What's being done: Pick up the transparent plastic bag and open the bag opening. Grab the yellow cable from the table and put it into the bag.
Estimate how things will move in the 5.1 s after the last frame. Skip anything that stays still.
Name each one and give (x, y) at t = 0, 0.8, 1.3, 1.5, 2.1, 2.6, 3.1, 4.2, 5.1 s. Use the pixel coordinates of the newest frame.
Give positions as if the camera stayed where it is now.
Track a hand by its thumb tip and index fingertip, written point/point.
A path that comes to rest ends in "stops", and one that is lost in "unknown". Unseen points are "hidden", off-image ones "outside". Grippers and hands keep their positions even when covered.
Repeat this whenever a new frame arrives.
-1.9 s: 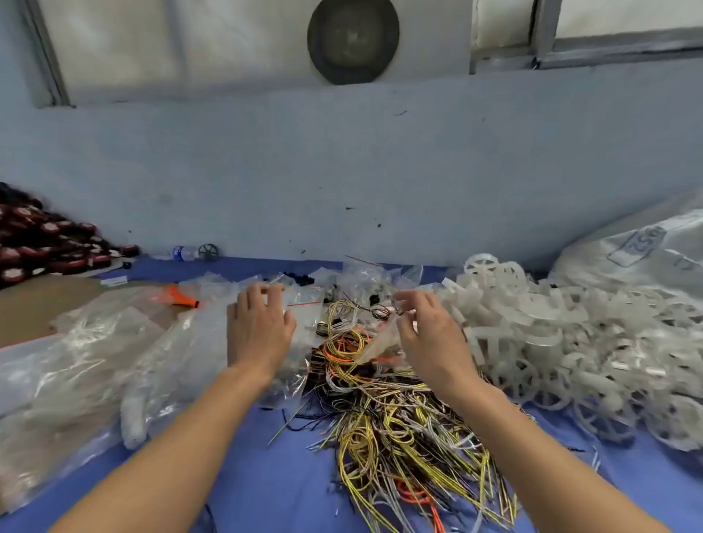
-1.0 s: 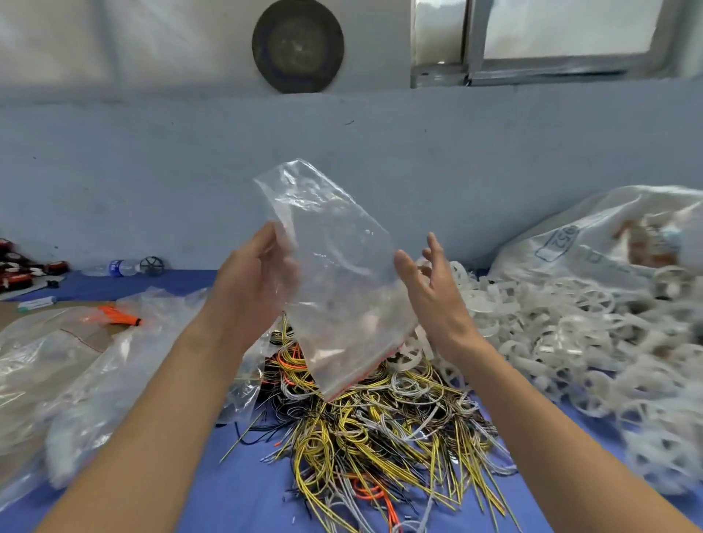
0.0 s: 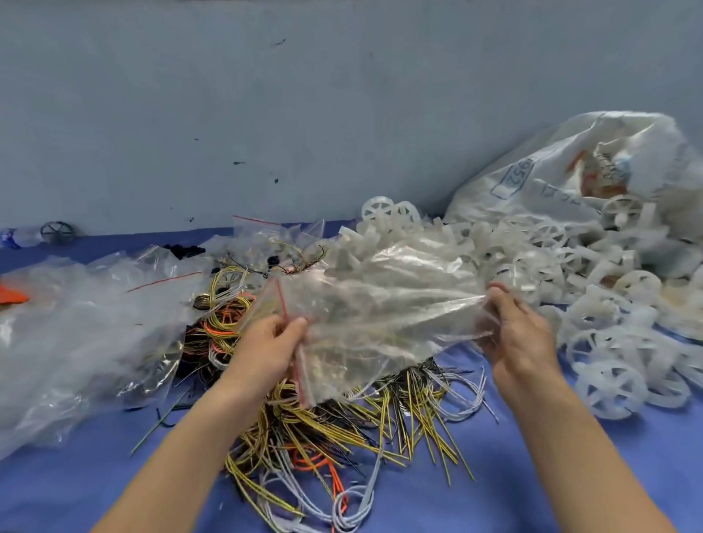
clear zip bag with red seal: (379, 319) (408, 370) (437, 401) (441, 403) (444, 394) (444, 389) (431, 367) (403, 346) (431, 372)
yellow cable bundle: hidden hidden hidden (294, 406) (276, 390) (290, 382) (353, 369) (374, 400) hidden
left hand: (302, 317)/(312, 323) (326, 333)/(329, 363) (286, 352)/(295, 353) (298, 388)/(303, 388) (277, 388)/(275, 385) (274, 344)/(292, 351) (333, 361)/(338, 353) (413, 458)/(372, 363) (343, 444)/(357, 422)
right hand: (489, 289)/(489, 284) (476, 306)/(474, 309) (337, 358)/(355, 339) (316, 388)/(343, 357) (355, 385)/(348, 379) (361, 370)/(356, 373) (356, 359)/(347, 355) (372, 351)/(358, 343) (356, 360)/(343, 352)

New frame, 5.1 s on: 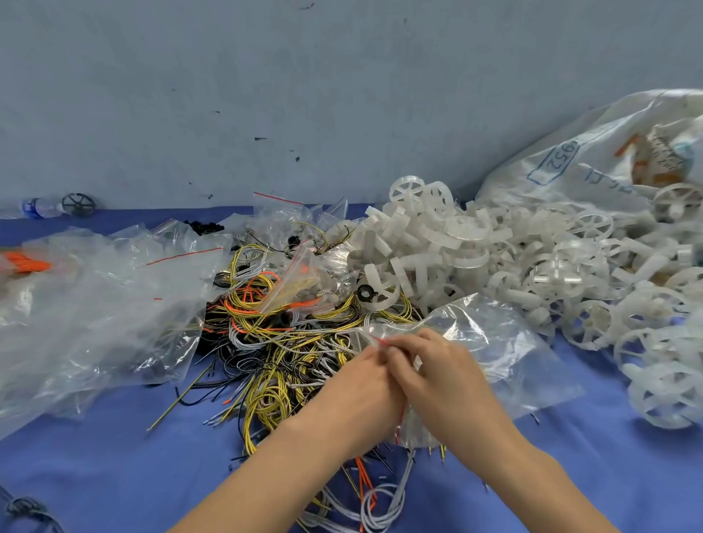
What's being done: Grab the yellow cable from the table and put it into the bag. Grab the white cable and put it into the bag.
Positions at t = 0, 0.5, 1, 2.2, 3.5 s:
clear zip bag with red seal: (472, 363) (482, 380) (480, 389) (463, 389) (475, 369)
yellow cable bundle: hidden hidden (527, 376) (509, 373) (514, 367)
white cable bundle: hidden hidden hidden (322, 395) (370, 408)
right hand: (389, 345)/(374, 336) (397, 344)/(381, 329) (408, 338)/(393, 344) (373, 363)/(362, 359) (430, 331)/(418, 310)

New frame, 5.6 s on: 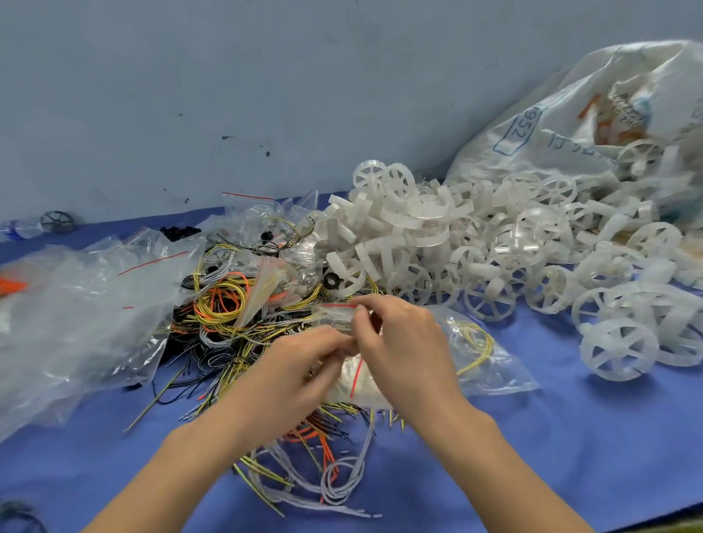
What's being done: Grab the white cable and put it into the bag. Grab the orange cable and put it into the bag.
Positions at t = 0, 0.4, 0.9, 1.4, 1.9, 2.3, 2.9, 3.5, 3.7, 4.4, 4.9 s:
clear zip bag with red seal: (428, 354) (417, 349) (409, 353) (410, 354) (412, 351) (408, 363) (424, 351) (437, 350) (430, 352) (409, 361) (406, 365)
yellow cable bundle: (476, 346) (477, 348) (471, 350) (468, 352) (469, 350) (458, 351) (472, 351) (487, 349) (478, 352) (461, 359) (461, 359)
thin black cable bundle: hidden hidden hidden (282, 362) (244, 300) (330, 384) (399, 361) (471, 338) (462, 341) (442, 344) (442, 347)
left hand: (340, 356)/(360, 355) (271, 363)/(289, 351) (285, 358)/(293, 346) (293, 357)/(300, 355) (219, 270)/(245, 283) (319, 348)/(339, 347) unknown
right hand: (358, 305)/(346, 305) (381, 298)/(367, 298) (378, 311)/(361, 311) (374, 314)/(359, 314) (377, 311)/(362, 310) (340, 328)/(327, 324) (333, 323)/(318, 320) (360, 307)/(343, 304) (349, 311)/(338, 309) (322, 349)/(323, 339) (326, 348)/(326, 344)

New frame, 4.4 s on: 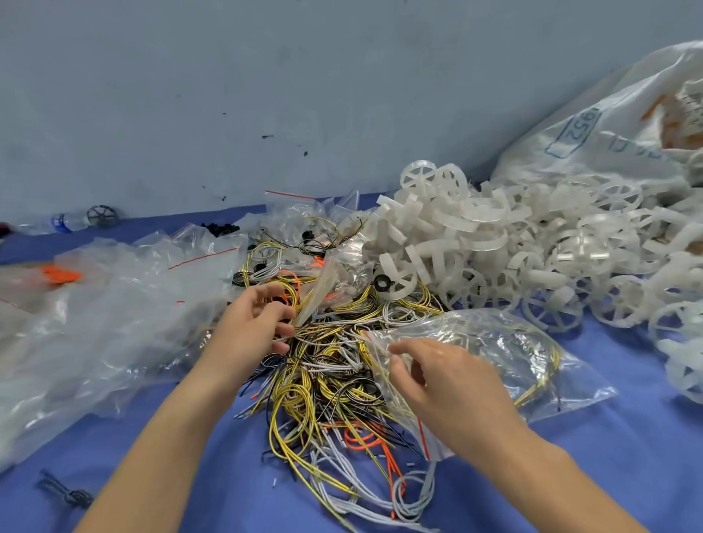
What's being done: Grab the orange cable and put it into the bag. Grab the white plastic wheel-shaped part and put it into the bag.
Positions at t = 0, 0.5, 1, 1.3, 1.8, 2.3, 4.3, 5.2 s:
clear zip bag with red seal: (483, 370) (479, 374) (479, 374) (480, 372) (480, 363) (484, 359) (519, 369) (501, 373)
yellow cable bundle: (546, 371) (544, 371) (541, 373) (541, 374) (542, 371) (538, 377) (573, 400) (562, 400)
small clear packet of parts: (326, 289) (326, 289) (326, 289) (325, 288) (287, 310) (359, 351) (544, 360) (528, 363)
left hand: (281, 303)/(285, 288) (276, 325)/(284, 334) (331, 326)/(310, 282) (311, 287)/(317, 291) (267, 266)/(294, 288) (360, 328)/(380, 326) (413, 340)/(447, 361) (395, 261)/(390, 247)
right hand: (390, 353)/(385, 342) (394, 353)/(387, 348) (390, 356)/(382, 347) (395, 353)/(385, 347) (410, 333)/(398, 309) (405, 331)/(395, 302) (414, 320)/(395, 314) (392, 344)/(385, 341)

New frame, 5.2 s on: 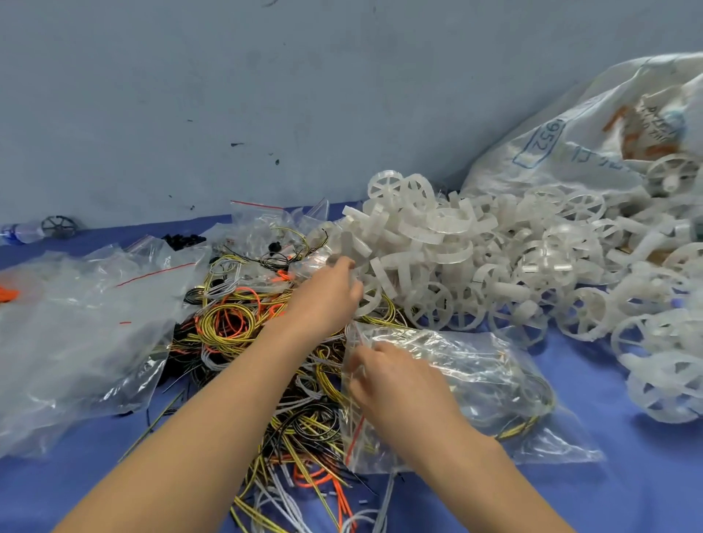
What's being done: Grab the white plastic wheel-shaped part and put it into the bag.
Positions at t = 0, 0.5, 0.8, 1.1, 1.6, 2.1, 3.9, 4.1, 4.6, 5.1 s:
yellow cable bundle: (523, 425) (517, 427) (521, 428) (510, 421) (506, 423) (506, 425) hidden hidden hidden hidden
small clear packet of parts: (489, 385) (495, 384) (507, 389) (498, 384) (496, 385) (496, 383) (509, 395) (517, 393) (526, 395) (531, 394)
white plastic wheel: (362, 293) (357, 266) (315, 309) (322, 329) (326, 300) (370, 356) hidden hidden hidden hidden
small black ring: (347, 286) (348, 278) (307, 331) (313, 343) hidden hidden hidden hidden hidden hidden
left hand: (357, 276)/(353, 261) (326, 255)/(336, 269) (282, 305)/(290, 303) (284, 314)/(296, 332) (285, 307)/(303, 305) (326, 345)/(339, 344) (366, 311)/(379, 322) (350, 287)/(363, 287) (366, 294)/(363, 279) (381, 305)/(370, 289)
right hand: (348, 367)/(343, 363) (374, 360)/(364, 356) (383, 361)/(375, 349) (376, 342)/(366, 330) (384, 340)/(374, 321) (383, 331)/(370, 302) (395, 329)/(375, 329) (405, 327)/(383, 328) (406, 325)/(383, 323) (408, 329)/(386, 328)

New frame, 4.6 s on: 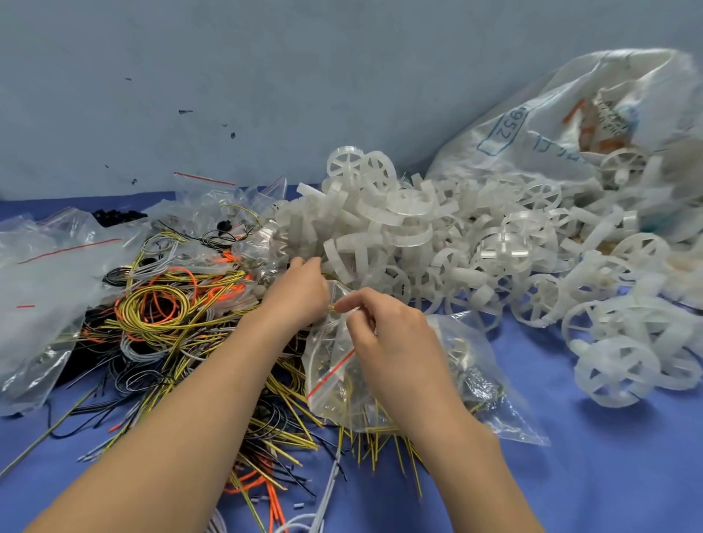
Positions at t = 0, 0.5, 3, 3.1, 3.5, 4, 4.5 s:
yellow cable bundle: hidden hidden (478, 405) (479, 407) (478, 404) (476, 403) (458, 394)
left hand: (320, 277)/(318, 262) (335, 289)/(324, 272) unknown
right hand: (355, 309)/(332, 307) (358, 313)/(334, 312) (329, 318)/(304, 311) (332, 316)/(307, 309) (343, 317)/(317, 312) (348, 311)/(320, 302) (351, 348)/(337, 324)

